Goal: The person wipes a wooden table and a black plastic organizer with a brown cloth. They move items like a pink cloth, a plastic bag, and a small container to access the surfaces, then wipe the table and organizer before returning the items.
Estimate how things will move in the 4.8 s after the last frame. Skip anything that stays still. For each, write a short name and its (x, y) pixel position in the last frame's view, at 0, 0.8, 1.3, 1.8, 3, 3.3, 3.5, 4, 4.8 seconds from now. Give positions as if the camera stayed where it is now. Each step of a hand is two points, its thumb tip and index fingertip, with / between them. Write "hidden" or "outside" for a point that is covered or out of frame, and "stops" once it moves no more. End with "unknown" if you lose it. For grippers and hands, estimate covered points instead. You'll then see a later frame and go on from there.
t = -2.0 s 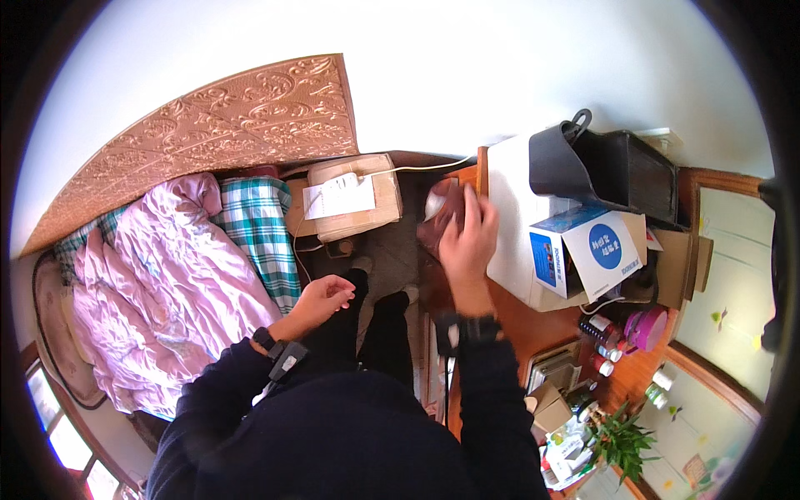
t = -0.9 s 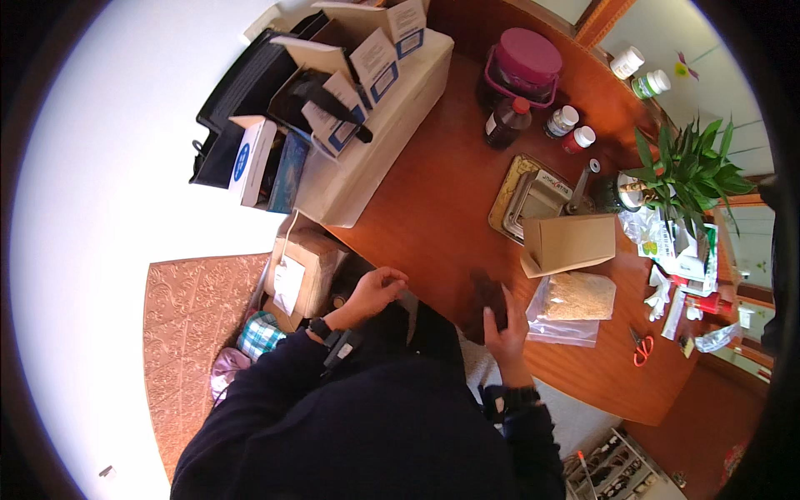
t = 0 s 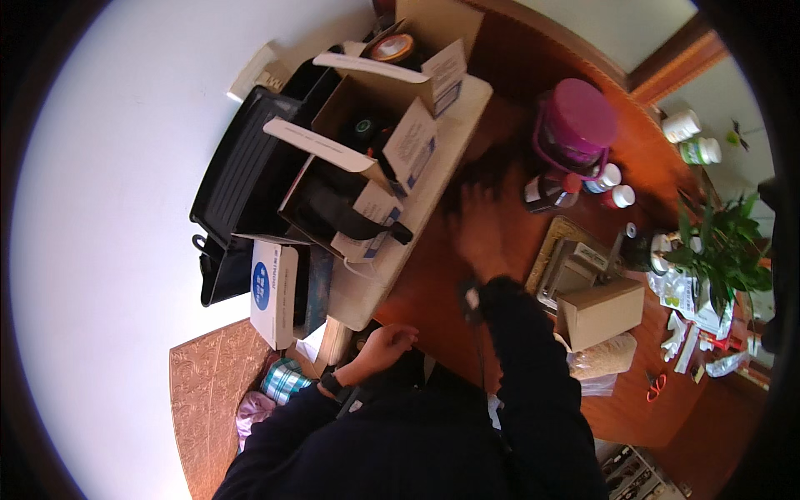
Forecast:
brown cloth: (481, 177) (476, 290) (476, 290) (476, 290) (476, 290) (476, 290) (476, 290) (465, 304) (505, 296)
metal tray holding a cutter and cardboard box: (572, 270) (572, 270) (572, 271) (573, 308) (624, 341) stops
clear zip bag with yellowish contents: (600, 362) (600, 362) (585, 360) (595, 380) (647, 398) stops
dark bottle with red cap: (549, 191) (549, 191) (549, 191) (549, 191) (549, 191) (549, 191) (549, 191) (549, 191) (539, 205)
left hand: (410, 337)/(415, 331) (502, 259)/(497, 247) (502, 272)/(497, 257) (502, 304)/(503, 290) (555, 311)/(556, 301) (514, 293)/(521, 281) (477, 314)/(484, 305) (418, 340)/(419, 331) (547, 222)/(527, 182)
right hand: (455, 216)/(468, 187) (608, 397)/(610, 394) (574, 381)/(570, 384) (585, 395)/(582, 397) unknown

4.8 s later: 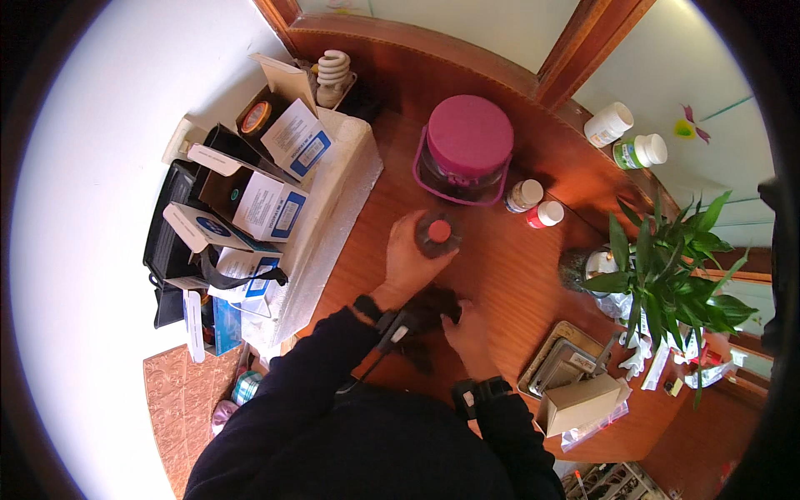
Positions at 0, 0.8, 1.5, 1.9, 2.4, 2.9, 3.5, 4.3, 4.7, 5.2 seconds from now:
brown cloth: (430, 319) (408, 233) (485, 315) (474, 307) (475, 310) (492, 301) (417, 175) (402, 133) (466, 189) (472, 168)
dark bottle with red cap: (438, 234) (345, 285) hidden hidden (341, 282) stops
jar with pink lid and handle: (465, 147) (465, 147) (465, 147) (458, 145) (456, 195) (413, 299) (409, 307) stops
left hand: (452, 249)/(427, 211) (367, 299)/(332, 270) (442, 210)/(409, 157) (434, 174)/(427, 168) (429, 219)/(423, 205) (376, 330)/(376, 307) (330, 366)/(349, 358) (331, 360)/(344, 354) (331, 359)/(342, 353) (318, 355)/(331, 353)
right hand: (447, 312)/(461, 296) (386, 229)/(398, 204) (507, 287)/(522, 275) (484, 289)/(499, 275) (485, 294)/(500, 280) (512, 266)/(518, 261) (405, 166)/(406, 155) (409, 149)/(399, 133) (468, 192)/(469, 174) (512, 132)/(499, 132)

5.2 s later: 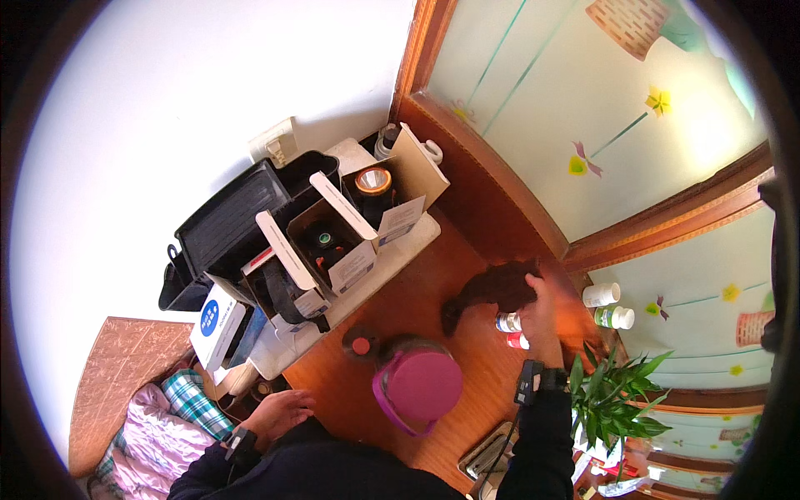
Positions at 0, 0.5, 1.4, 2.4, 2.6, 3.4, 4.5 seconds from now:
brown cloth: (492, 290) (531, 191) (427, 111) (511, 212) (529, 241) (490, 297) (514, 225)
left hand: (298, 393)/(308, 394) (288, 389)/(298, 393) (271, 382)/(282, 387) (267, 384)/(279, 385) (268, 385)/(280, 387) (263, 381)/(274, 382) (254, 383)/(264, 384)
right hand: (534, 276)/(524, 272) (554, 174)/(554, 173) (435, 114)/(427, 108) (532, 220)/(531, 204) (548, 247)/(550, 231) (517, 280)/(520, 279) (503, 221)/(509, 203)

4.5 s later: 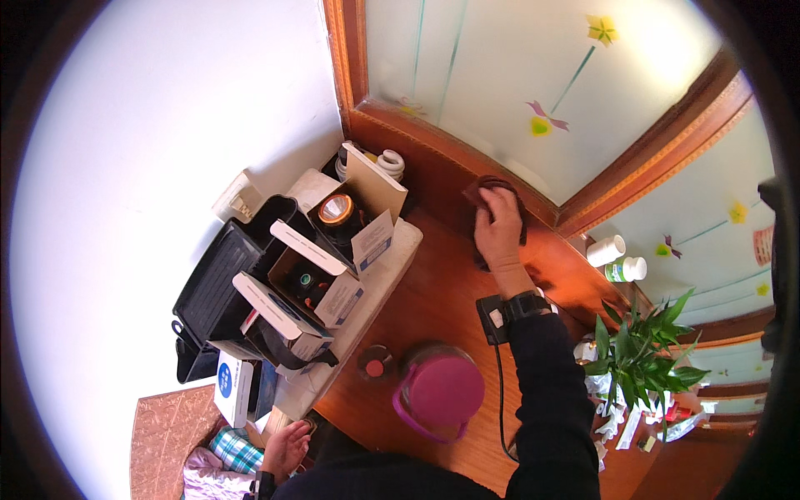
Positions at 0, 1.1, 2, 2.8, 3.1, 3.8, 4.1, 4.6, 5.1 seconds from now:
brown cloth: (495, 206) (480, 234) (490, 247) (466, 164) (399, 118) (392, 114) (383, 105) (428, 109) (413, 69)
left hand: (291, 424)/(301, 423) (295, 426)/(305, 424) (302, 424)/(312, 423) (304, 421)/(313, 420) (305, 425)/(317, 424) (303, 428)/(314, 427) (305, 427)/(316, 427) (294, 433)/(303, 431) (278, 441)/(286, 439)
right hand: (483, 205)/(484, 185) (474, 246)/(470, 238) (484, 270)/(482, 264) (469, 121)/(475, 118) (397, 97)/(382, 89) (397, 136)/(388, 136) (392, 117)/(373, 107) (442, 77)/(439, 66) (453, 19)/(433, 18)

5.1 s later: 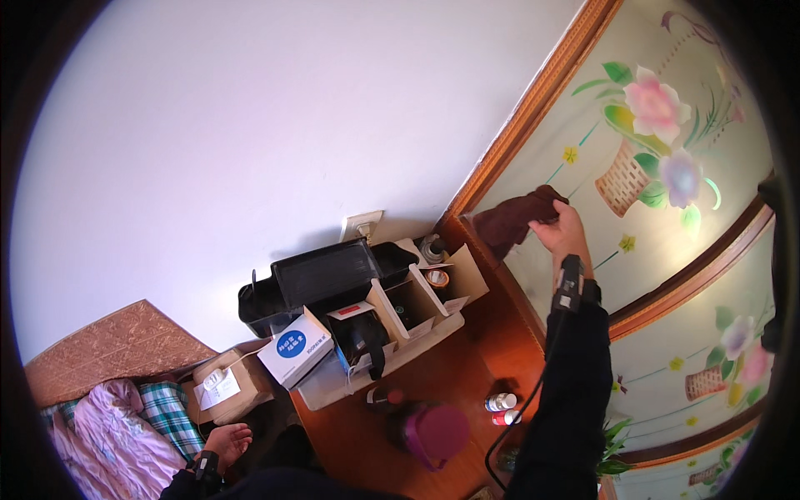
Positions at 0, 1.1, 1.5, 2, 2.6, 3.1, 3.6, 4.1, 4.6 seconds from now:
brown cloth: (515, 217) (482, 172) (612, 55) (653, 291) outside outside outside outside (590, 411)
left hand: (236, 425)/(243, 427) (232, 408)/(238, 412) (234, 409)/(241, 411) (274, 458)/(280, 457) outside outside outside outside (173, 339)/(187, 306)
right hand: (554, 200)/(543, 192) (492, 153)/(514, 137) (660, 65)/(641, 50) (727, 268)/(703, 235) unknown

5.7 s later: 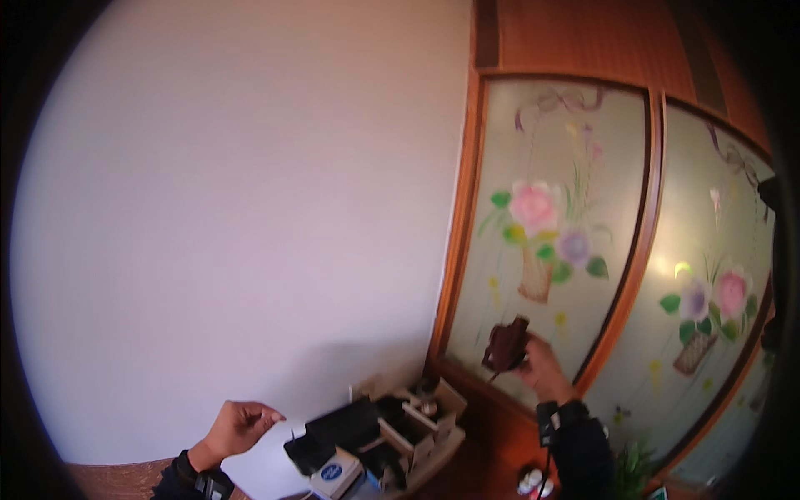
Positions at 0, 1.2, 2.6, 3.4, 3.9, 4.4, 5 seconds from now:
brown cloth: (506, 345) outside hidden hidden hidden hidden hidden
left hand: (278, 416)/(280, 420) outside unknown
right hand: (520, 334)/(510, 328) outside unknown

